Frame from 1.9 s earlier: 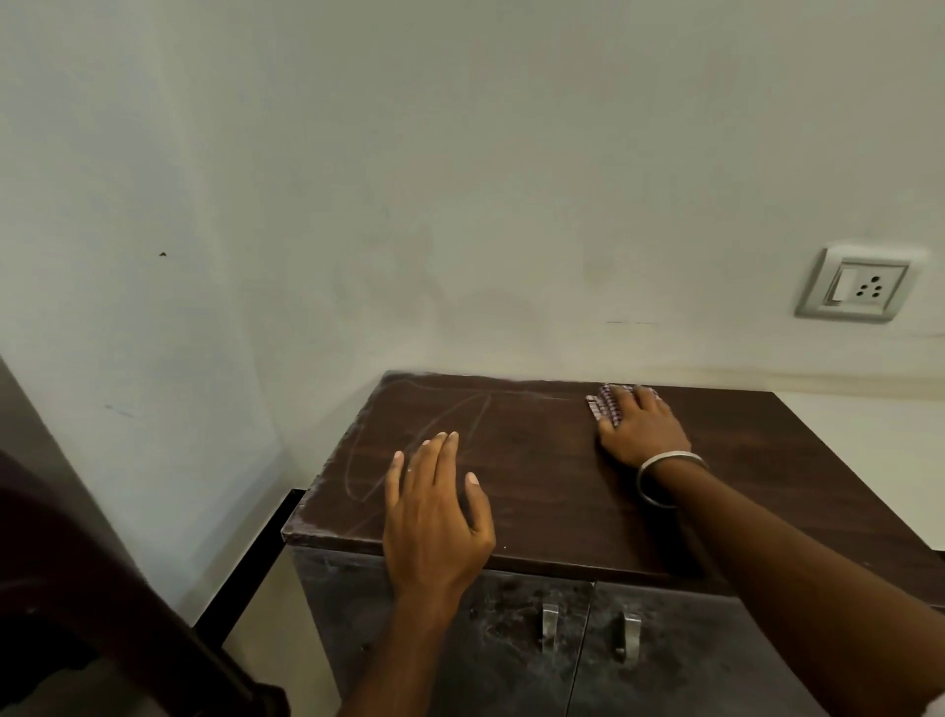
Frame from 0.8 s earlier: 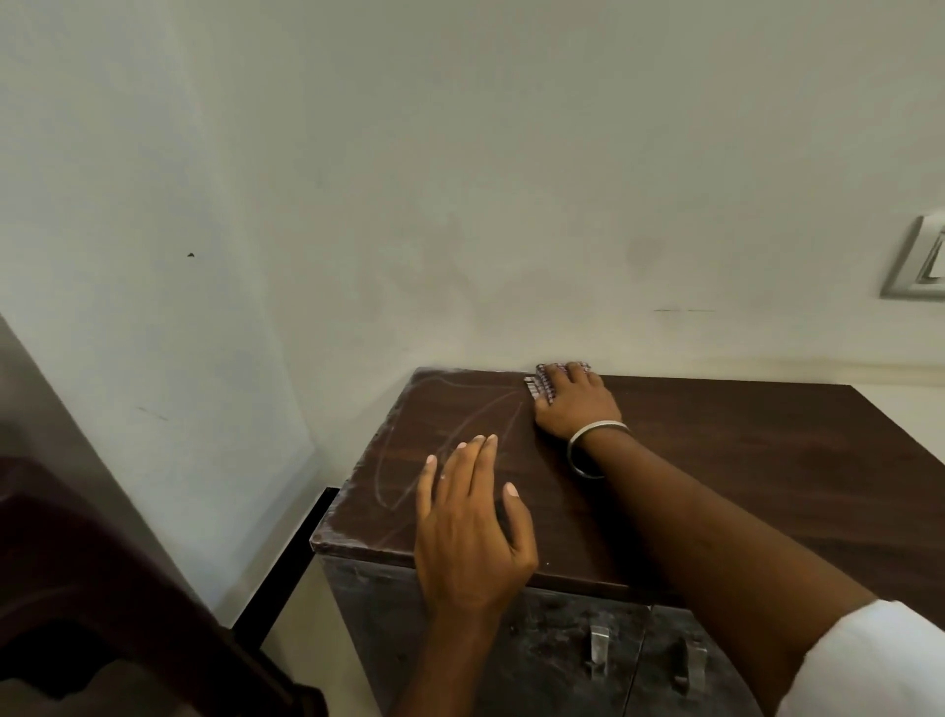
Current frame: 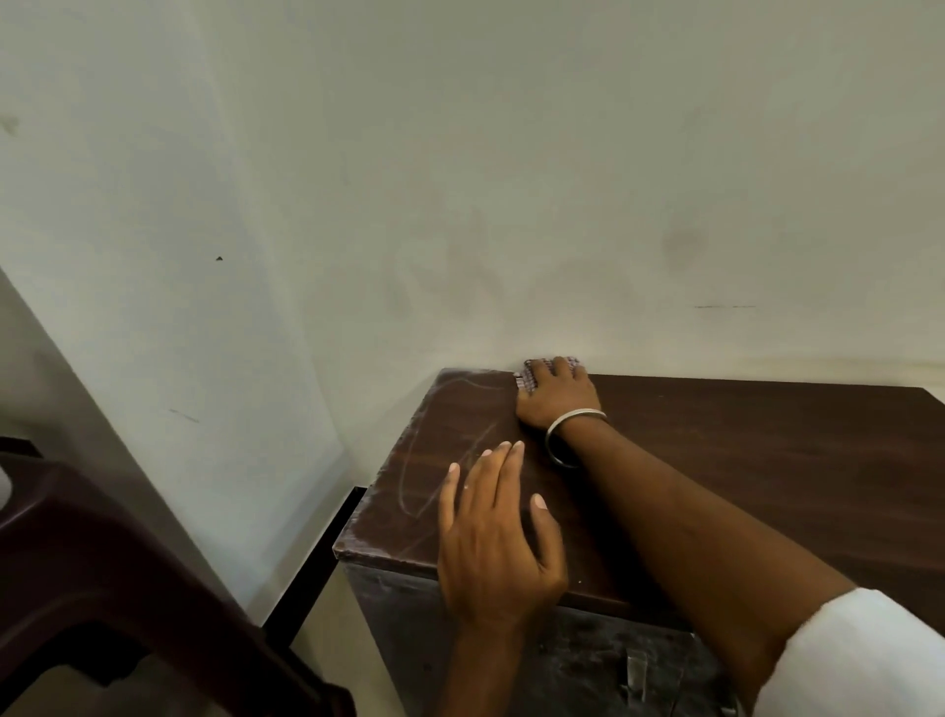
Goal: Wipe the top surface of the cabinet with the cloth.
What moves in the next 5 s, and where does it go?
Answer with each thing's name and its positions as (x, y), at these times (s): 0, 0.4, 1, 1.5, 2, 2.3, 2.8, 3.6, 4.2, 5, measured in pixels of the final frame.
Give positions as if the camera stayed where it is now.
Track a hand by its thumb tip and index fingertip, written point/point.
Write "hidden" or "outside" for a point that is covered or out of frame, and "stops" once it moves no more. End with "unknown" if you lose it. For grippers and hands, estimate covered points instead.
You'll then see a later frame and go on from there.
checkered cloth: (532, 375) (549, 378) (538, 389) (478, 416) (549, 417) (468, 465) (596, 450) (764, 454) (463, 511) (393, 515)
left hand: (538, 495)/(523, 446) (536, 494)/(522, 443) (531, 493)/(516, 439) (509, 485)/(494, 438) (434, 486)/(414, 450) (433, 488)/(412, 453) (434, 487)/(411, 452) (421, 485)/(401, 452) (381, 491)/(363, 466) (333, 486)/(372, 462)
right hand: (520, 387)/(534, 358) (541, 389)/(553, 358) (533, 401)/(542, 365) (477, 434)/(478, 394) (539, 431)/(547, 391) (452, 488)/(461, 437) (589, 469)/(595, 417) (757, 476)/(761, 422) (455, 545)/(457, 473) (384, 551)/(376, 481)

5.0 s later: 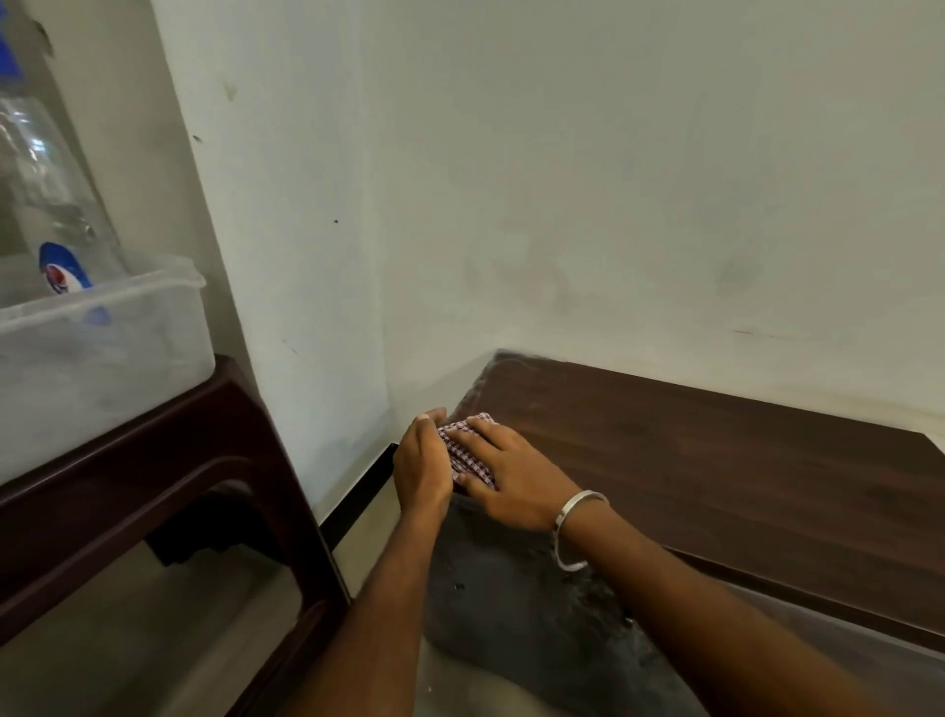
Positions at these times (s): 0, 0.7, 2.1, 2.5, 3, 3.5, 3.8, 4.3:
checkered cloth: (467, 449) (441, 451) (454, 414) (490, 362) (492, 364) (535, 363) (512, 359) (498, 354)
left hand: (423, 418)/(449, 408) (398, 439)/(436, 434) (417, 446)/(439, 435) (414, 448)/(440, 432) stops
right hand: (459, 474)/(455, 422) (444, 470)/(432, 421) (458, 428)/(446, 388) (485, 373)/(490, 345) (489, 374)/(492, 346) (532, 375)/(539, 348) (510, 368)/(519, 341) (492, 364)/(499, 339)

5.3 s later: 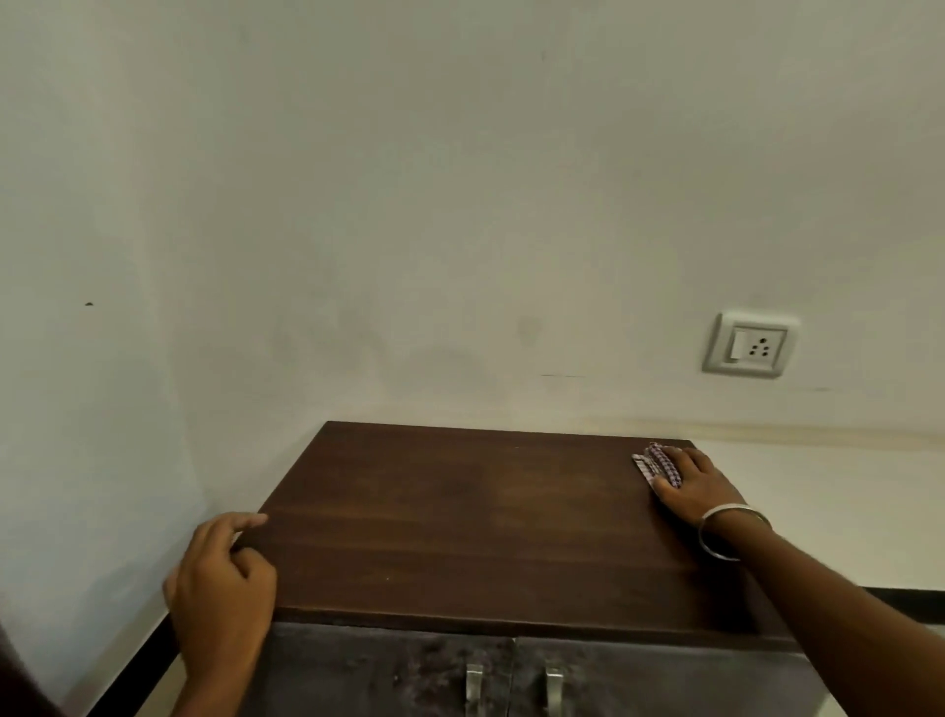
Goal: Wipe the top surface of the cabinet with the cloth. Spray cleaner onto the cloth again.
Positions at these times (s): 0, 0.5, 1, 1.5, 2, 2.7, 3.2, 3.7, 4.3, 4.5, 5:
checkered cloth: (660, 466) (627, 487) (392, 538) (614, 551) (752, 576) (542, 586) (277, 588) (140, 611) outside outside outside
left hand: (242, 564)/(265, 528) (304, 538)/(310, 521) (299, 538)/(297, 522) (293, 534)/(291, 521) (300, 542)/(293, 525) (299, 566)/(298, 544) (111, 587)/(115, 548) (86, 648)/(112, 620) outside outside unknown
right hand: (653, 478)/(662, 447) (616, 498)/(624, 462) (380, 567)/(397, 507) (605, 569)/(614, 514) (736, 586)/(753, 540) (502, 636)/(541, 540) (264, 660)/(279, 541) (142, 652)/(133, 573) outside outside outside

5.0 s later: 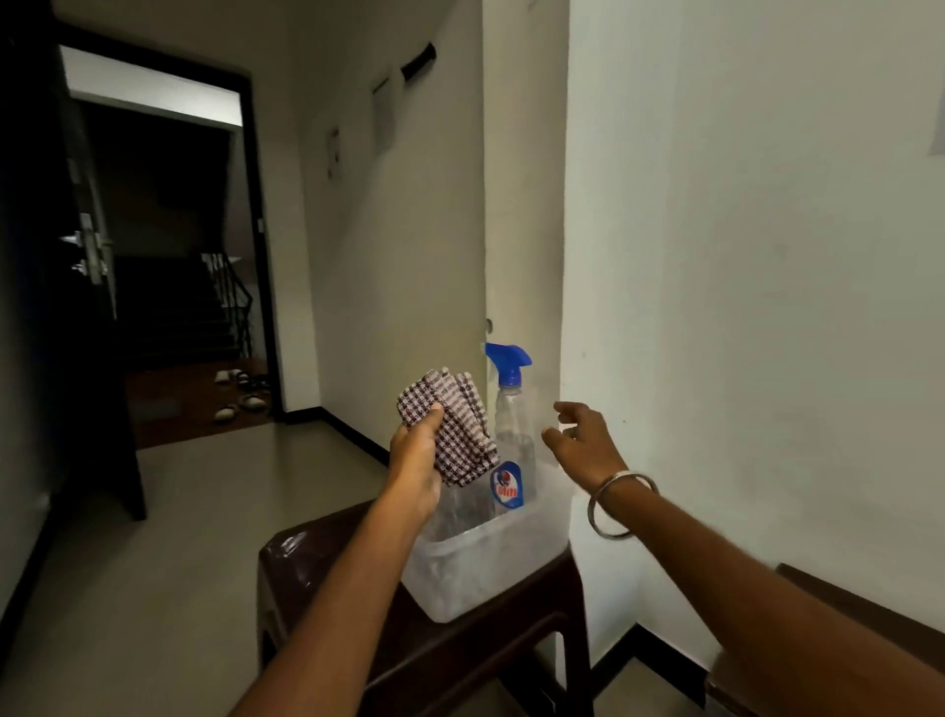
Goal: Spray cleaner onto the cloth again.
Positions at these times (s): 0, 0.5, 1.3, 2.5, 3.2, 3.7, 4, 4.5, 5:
checkered cloth: (450, 426) (435, 428) (418, 410) (495, 411) (501, 414) (503, 416) (491, 417) (452, 435) (428, 455)
clear spray bottle with blue nozzle: (511, 436) (505, 439) (508, 367) (624, 547) (644, 608) (641, 653) (640, 604) (564, 398) (514, 407)
left hand: (440, 410)/(442, 410) (407, 405)/(429, 412) (385, 387)/(411, 393) (461, 380)/(494, 386) (467, 383)/(496, 389) (470, 388)/(498, 392) (459, 388)/(488, 393) (423, 406)/(443, 416) (398, 424)/(417, 431)
right hand: (542, 426)/(557, 402) (474, 397)/(495, 391) (487, 275)/(484, 269) (550, 422)/(558, 432) (572, 477)/(577, 487) (560, 518)/(571, 523) (564, 478)/(574, 491) (522, 299)/(525, 304) (484, 329)/(491, 338)

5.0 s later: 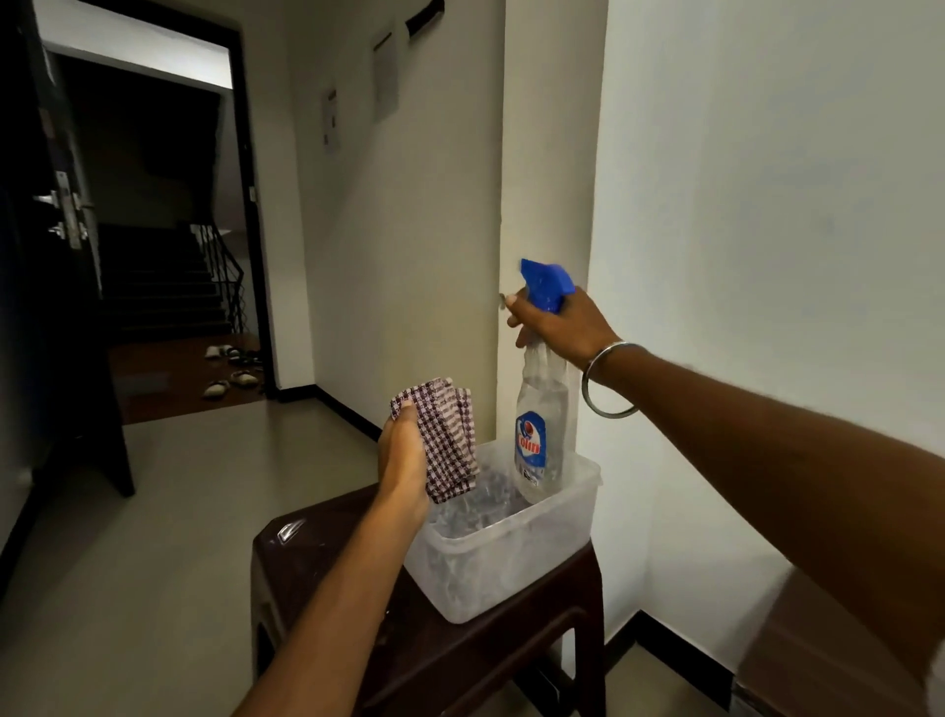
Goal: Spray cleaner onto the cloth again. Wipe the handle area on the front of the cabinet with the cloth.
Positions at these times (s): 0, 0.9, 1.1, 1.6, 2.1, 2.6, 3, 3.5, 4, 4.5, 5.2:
checkered cloth: (440, 438) (445, 430) (478, 417) (738, 494) outside outside outside outside outside outside outside
clear spray bottle with blue nozzle: (542, 387) (536, 420) (536, 420) (536, 420) (536, 420) hidden hidden hidden hidden hidden hidden
left hand: (408, 403)/(427, 412) (414, 401)/(434, 406) (446, 386)/(468, 394) (686, 438)/(741, 453) outside outside outside outside outside outside outside
right hand: (509, 298)/(515, 309) (525, 411)/(555, 371) (553, 389)/(572, 360) (739, 482)/(752, 442) outside outside outside outside outside outside outside

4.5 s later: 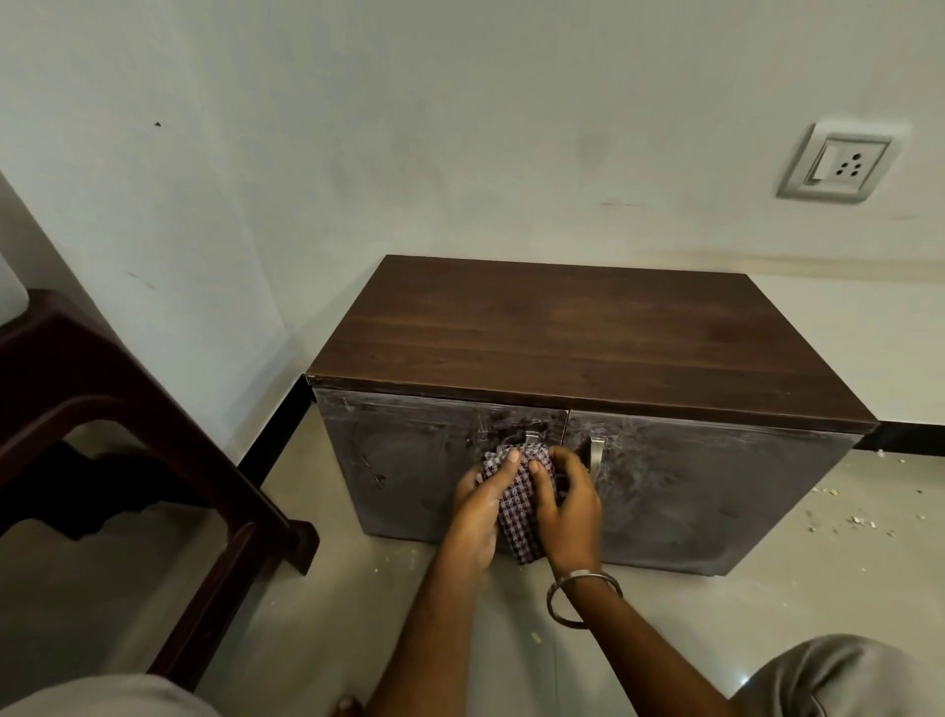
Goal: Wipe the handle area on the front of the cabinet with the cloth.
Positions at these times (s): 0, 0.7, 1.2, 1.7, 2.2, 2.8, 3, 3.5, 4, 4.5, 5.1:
checkered cloth: (518, 498) (512, 514) (512, 516) (509, 522) (519, 487) (586, 489) (591, 492) (587, 498) (594, 501) (584, 521) (582, 526)
left hand: (519, 455)/(519, 460) (517, 471)/(506, 475) (515, 477)/(498, 477) (516, 483)/(502, 480) (525, 438)/(502, 440) (588, 437)/(559, 436) (595, 440)/(564, 436) (591, 452)/(571, 449) (588, 453)/(573, 447) (580, 479)/(567, 466) (586, 482)/(573, 483)
right hand: (536, 465)/(541, 450) (530, 484)/(535, 472) (531, 485)/(535, 474) (529, 486)/(537, 475) (540, 433)/(546, 433) (608, 439)/(611, 439) (619, 441)/(621, 441) (611, 459)/(612, 453) (611, 456)/(607, 454) (603, 487)/(602, 482) (606, 488)/(607, 481)

